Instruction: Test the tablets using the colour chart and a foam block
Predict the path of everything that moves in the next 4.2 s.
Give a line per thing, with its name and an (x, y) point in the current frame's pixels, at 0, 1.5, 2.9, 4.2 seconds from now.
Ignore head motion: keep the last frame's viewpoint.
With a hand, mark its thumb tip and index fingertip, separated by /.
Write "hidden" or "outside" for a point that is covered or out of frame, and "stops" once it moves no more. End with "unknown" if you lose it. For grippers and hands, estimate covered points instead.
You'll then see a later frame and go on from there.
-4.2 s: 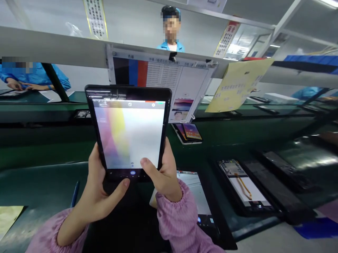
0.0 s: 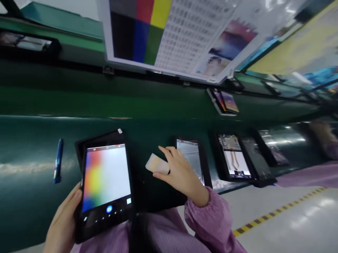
black tablet with camera app open: (106, 186) (118, 170) stops
white foam block: (157, 165) (134, 130) (135, 131) (136, 128)
left hand: (81, 190)/(80, 178) (118, 191)/(93, 165) (118, 194)/(93, 165) (117, 194)/(94, 165)
right hand: (153, 172)/(157, 148) (137, 139)/(130, 126) (136, 140)/(132, 128) (128, 137)/(134, 114)

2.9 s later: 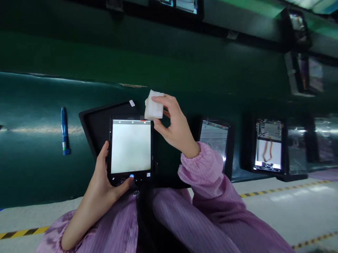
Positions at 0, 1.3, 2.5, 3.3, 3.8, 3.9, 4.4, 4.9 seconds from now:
right hand: (156, 119)/(152, 101) (146, 115)/(157, 80) (150, 114)/(159, 88) (151, 115)/(153, 91) (151, 117)/(150, 92) (151, 117)/(151, 92) (148, 117)/(154, 91) (149, 119)/(152, 94)

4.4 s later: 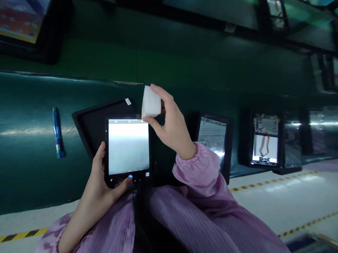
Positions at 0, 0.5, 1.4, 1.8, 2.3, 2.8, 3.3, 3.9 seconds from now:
white foam block: (151, 103) (149, 103) (147, 109) (147, 109) (147, 109) (147, 112) (146, 113) (193, 94)
right hand: (145, 116)/(150, 88) (146, 117)/(148, 91) (142, 121)/(144, 94) (142, 122)/(144, 95) (143, 123)/(144, 95) (143, 125)/(142, 97) (135, 128)/(143, 99) (195, 104)/(200, 87)

